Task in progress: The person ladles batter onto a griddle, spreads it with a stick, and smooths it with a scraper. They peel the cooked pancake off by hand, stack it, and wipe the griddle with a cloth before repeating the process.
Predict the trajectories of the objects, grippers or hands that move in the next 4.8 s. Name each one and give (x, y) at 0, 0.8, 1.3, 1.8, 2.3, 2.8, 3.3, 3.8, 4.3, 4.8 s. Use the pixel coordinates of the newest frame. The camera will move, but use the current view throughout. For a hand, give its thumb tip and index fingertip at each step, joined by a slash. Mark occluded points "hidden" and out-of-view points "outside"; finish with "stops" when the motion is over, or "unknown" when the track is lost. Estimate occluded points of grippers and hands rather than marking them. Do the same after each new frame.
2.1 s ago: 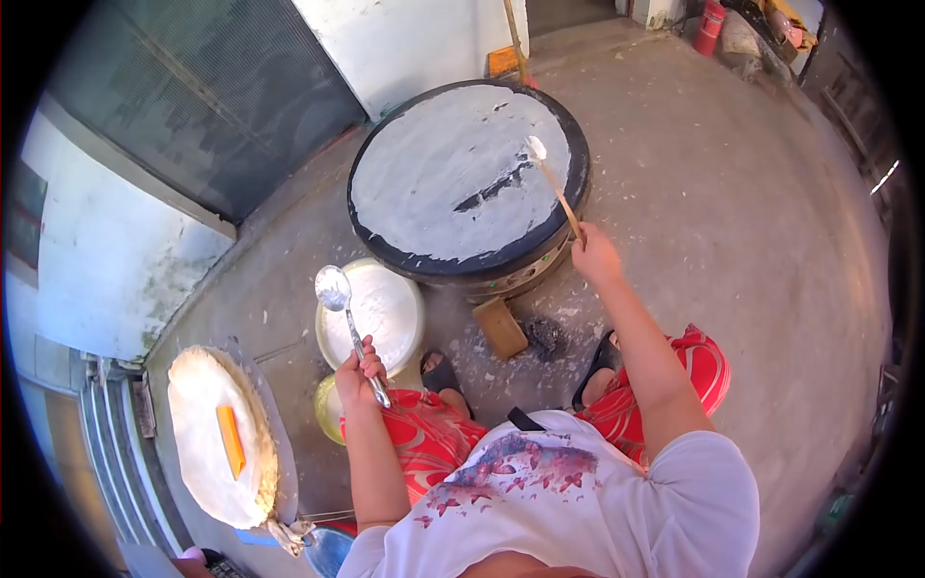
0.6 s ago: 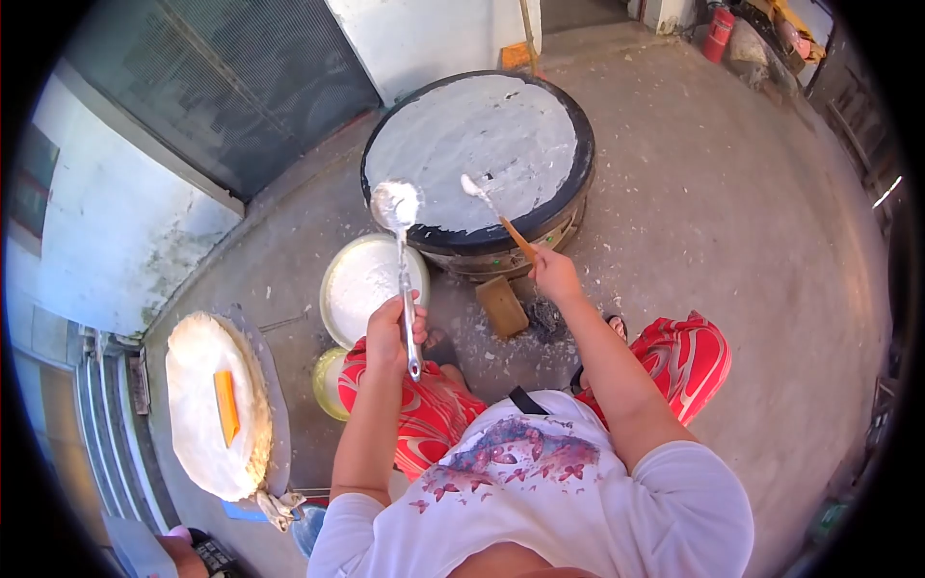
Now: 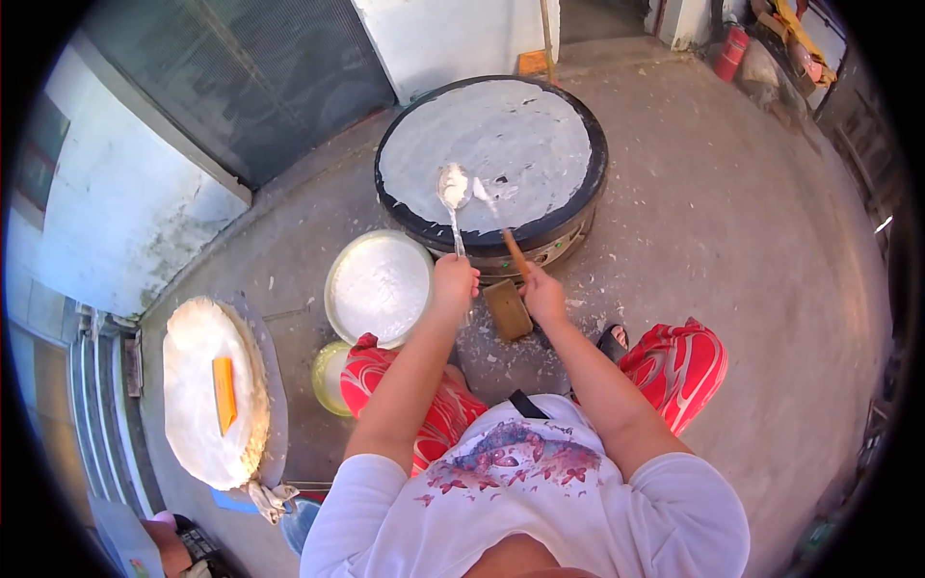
metal ladle: (458, 238) (328, 270) (368, 331) stops
long wooden spreading stick: (509, 240) (527, 247) (540, 253) (562, 240) (547, 215) (571, 238) (571, 229) (560, 243) (554, 235) (546, 155)
left hand: (465, 259)/(471, 262) (319, 291)/(341, 281) (356, 338)/(372, 338) (373, 385)/(385, 379) (371, 391)/(386, 383) unknown
right hand: (533, 272)/(530, 258) (560, 269)/(559, 261) (556, 284)/(556, 253) (571, 288)/(578, 263) (561, 255)/(561, 241) (581, 267)/(579, 249) (584, 288)/(583, 270) (575, 306)/(575, 284) (575, 277)/(575, 255) (571, 191)/(570, 180)

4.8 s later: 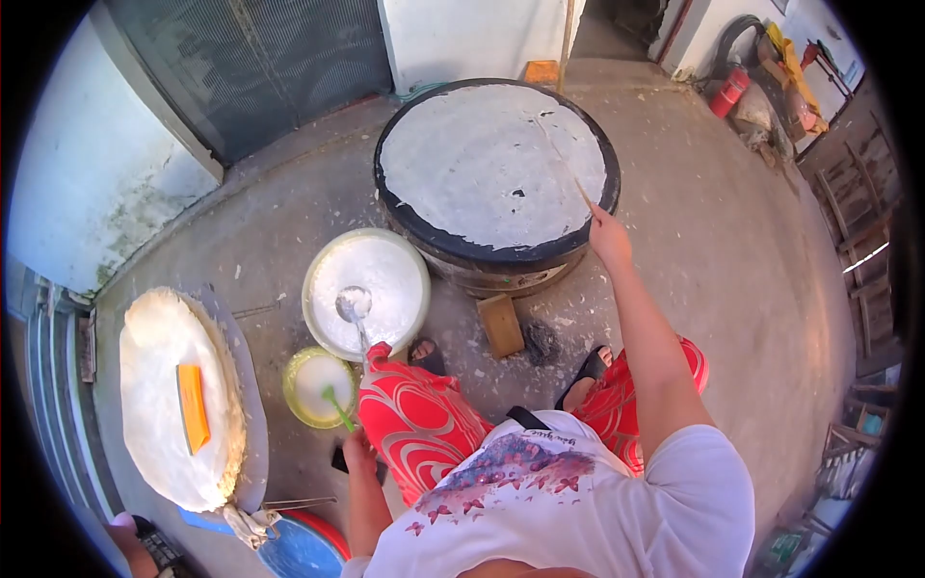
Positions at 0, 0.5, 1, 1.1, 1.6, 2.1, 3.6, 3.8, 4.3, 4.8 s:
long wooden spreading stick: (574, 176) (584, 173) (501, 195) (436, 238) (345, 363) (353, 366) (368, 298) (404, 269) (402, 298) (402, 298)
orange scraper: (192, 407) (192, 407) (192, 407) (192, 407) (192, 407) (192, 407) (192, 407) (192, 407) (193, 398) (160, 369)
left hand: (358, 427)/(364, 423) (361, 425)/(368, 421) (348, 420)/(343, 413) (351, 420)/(334, 413) (350, 426)/(356, 428) (335, 423)/(342, 426) (341, 417)/(335, 419) (324, 406)/(302, 395) (211, 419)/(190, 423) (165, 408)/(157, 403)
right hand: (596, 217)/(593, 204) (596, 200)/(594, 189) (545, 241)/(539, 221) (499, 269)/(488, 245) (364, 352)/(357, 352) (372, 355)/(364, 356) (420, 313)/(406, 305) (433, 309)/(430, 290) (483, 351)/(478, 339) (465, 348)/(465, 332)

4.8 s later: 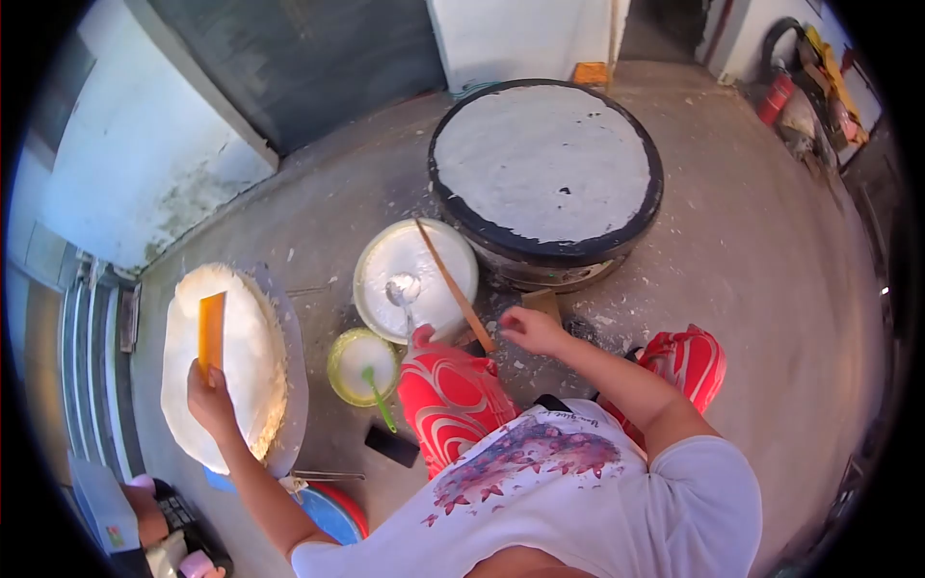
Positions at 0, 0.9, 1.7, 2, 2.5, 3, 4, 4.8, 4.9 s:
orange scraper: (211, 334) (680, 203) (622, 100) (575, 76) (423, 139) (524, 302) (621, 262) (516, 228) (511, 247)
left hand: (212, 368)/(204, 363) (459, 351)/(440, 321) (468, 276)/(453, 262) (460, 268)/(445, 258) (454, 275)/(437, 264) (450, 337)/(431, 317) (446, 356)/(435, 336) (458, 352)/(447, 328) (461, 345)/(452, 321)
right hand: (504, 334)/(505, 320) (682, 200)/(693, 193) (632, 95)/(636, 81) (585, 73)/(582, 57) (434, 116)/(413, 113) (536, 284)/(527, 279) (624, 268)/(639, 258) (543, 249)/(532, 232) (539, 261)/(528, 244)

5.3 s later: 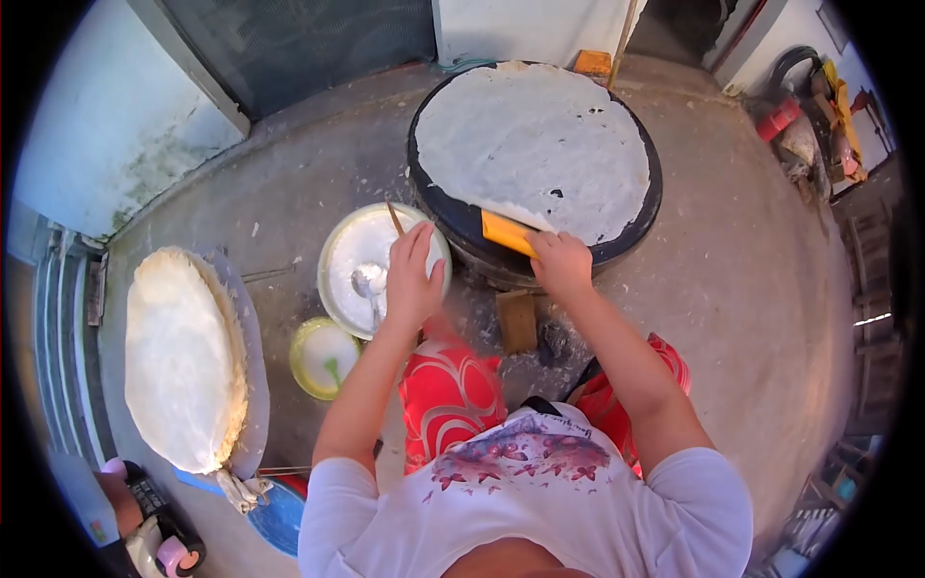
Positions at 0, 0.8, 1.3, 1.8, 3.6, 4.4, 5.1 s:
orange scraper: (510, 234) (483, 205) (478, 214) (468, 195) (539, 336) (542, 348) (533, 345)
large thin pancake: (532, 150) (536, 148) (541, 141) (541, 123) (486, 163) (529, 159) (519, 162)
left hand: (441, 263)/(434, 226) (486, 174)/(486, 174) (495, 152)/(495, 152) (492, 116)/(491, 112) (392, 102)/(391, 104) (596, 221)/(593, 205) (495, 297)/(482, 275)
right hand: (538, 259)/(530, 241) (476, 223)/(475, 214) (477, 221)/(477, 214) (481, 200)/(477, 196) (564, 350)/(560, 342) (567, 361)/(563, 354) (554, 359)/(550, 348)

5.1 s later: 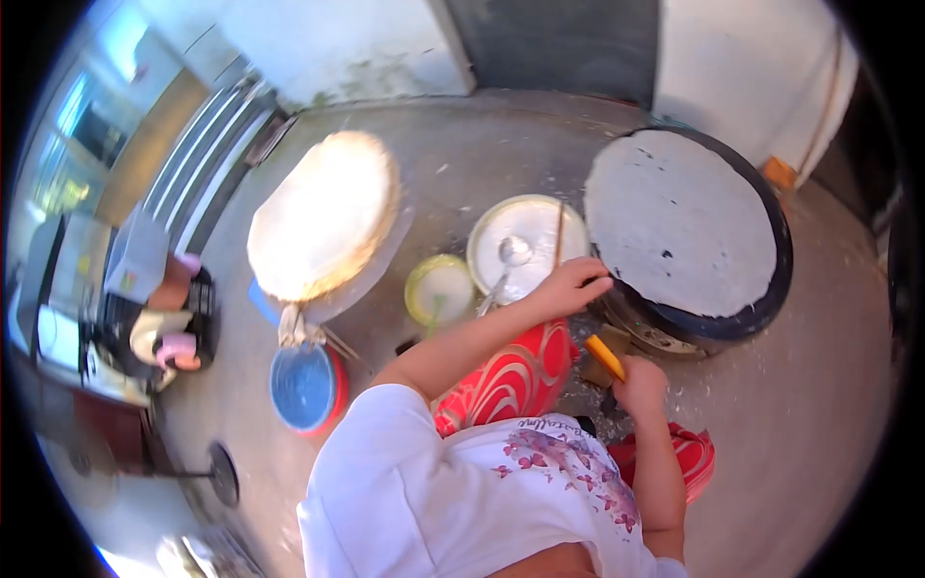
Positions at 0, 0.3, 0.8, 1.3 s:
orange scraper: (608, 358) (598, 373) (597, 399) (596, 411)
left hand: (603, 290)/(604, 273) (469, 328)/(488, 338) (418, 391)/(404, 390) (424, 366)/(399, 368)
right hand: (617, 381)/(619, 370) (608, 390)/(611, 376) (603, 410)/(604, 396) (592, 416)/(595, 403)

